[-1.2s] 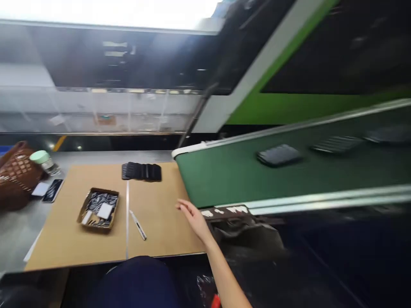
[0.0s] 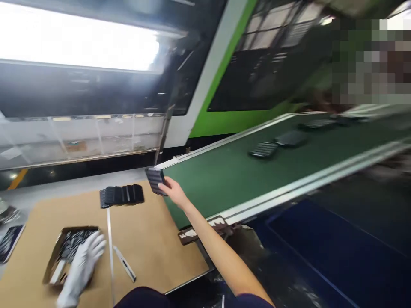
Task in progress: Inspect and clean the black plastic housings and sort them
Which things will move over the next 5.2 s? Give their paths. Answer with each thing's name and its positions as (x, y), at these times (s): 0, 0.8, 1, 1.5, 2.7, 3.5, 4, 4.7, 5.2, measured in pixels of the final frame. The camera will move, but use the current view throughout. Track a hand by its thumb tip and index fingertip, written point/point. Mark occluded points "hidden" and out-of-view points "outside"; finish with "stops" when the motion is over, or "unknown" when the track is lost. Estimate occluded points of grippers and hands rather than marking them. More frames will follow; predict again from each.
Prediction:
black ribbed plastic housing: (155, 181) (45, 268) (33, 267) (34, 276) (19, 278) outside (1, 284) outside outside
slim silver utility knife: (125, 264) (125, 264) (125, 264) (125, 264) hidden (116, 265) (95, 264) (32, 261) (34, 261)
left hand: (100, 228)/(109, 225) (65, 245)/(88, 239) (60, 250)/(77, 242) (55, 265)/(66, 254) (39, 267)/(50, 256) outside/(2, 261) outside/(23, 236) (1, 272)/(32, 245) (6, 272)/(35, 243)
right hand: (158, 184)/(158, 183) (84, 270)/(99, 229) (63, 293)/(90, 235) (60, 288)/(81, 244) (43, 296)/(41, 293) (113, 256)/(112, 254) unknown

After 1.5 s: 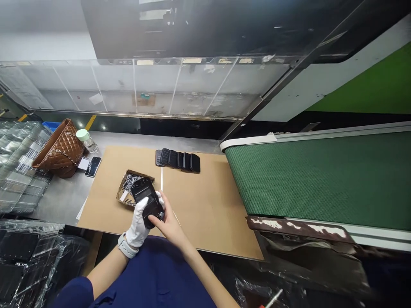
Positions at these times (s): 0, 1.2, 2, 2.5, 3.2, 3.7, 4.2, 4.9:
black ribbed plastic housing: (148, 201) (131, 197) (114, 202) (134, 198) (141, 204) stops
slim silver utility knife: (177, 220) hidden (173, 215) (167, 209) (143, 189) stops
left hand: (144, 198)/(149, 193) (130, 193)/(137, 189) (93, 192)/(110, 180) (113, 180)/(126, 168) (123, 188)/(136, 177) (123, 189)/(135, 177) (122, 190)/(138, 178) (123, 191)/(140, 179)
right hand: (149, 214)/(158, 190) (153, 217)/(147, 213) (170, 208)/(169, 206) unknown

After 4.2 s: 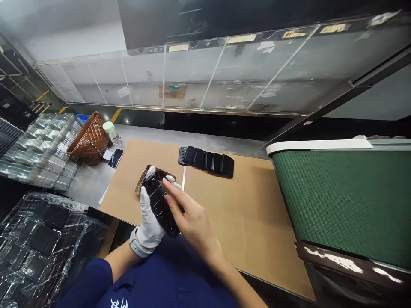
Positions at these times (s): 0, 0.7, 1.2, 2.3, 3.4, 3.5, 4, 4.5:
black ribbed plastic housing: (161, 204) (161, 205) (161, 206) (162, 209) (161, 205) (160, 206) (155, 197) (155, 217)
slim silver utility knife: (165, 189) (166, 192) (164, 193) (165, 196) (166, 192) (166, 192) (203, 207) (179, 216)
left hand: (142, 186)/(160, 176) (143, 187)/(162, 177) (145, 186)/(158, 175) (144, 189)/(164, 181) (147, 192)/(162, 181) (145, 191)/(161, 180) (132, 175)/(152, 170) (158, 209)/(157, 207)
right hand: (168, 197)/(160, 180) (168, 198)/(160, 181) (166, 199)/(158, 183) (166, 200)/(156, 181) (164, 197)/(155, 181) (164, 196)/(155, 181) (197, 201)/(197, 197) (161, 198)/(158, 192)

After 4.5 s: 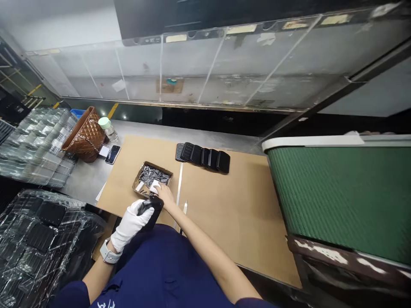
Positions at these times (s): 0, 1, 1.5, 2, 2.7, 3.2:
black ribbed plastic housing: (151, 213) (149, 211) (150, 197) (146, 189) (141, 179) hidden
white sponge block: (155, 186) (152, 190) (161, 183) (154, 194) (173, 186) (161, 175)
left hand: (154, 206)/(153, 203) (154, 193)/(157, 193) (156, 196)/(156, 195) unknown
right hand: (158, 194)/(155, 188) (155, 196)/(147, 183) (161, 194)/(151, 182) (160, 201)/(149, 188) (172, 192)/(174, 177) (158, 191)/(155, 177)

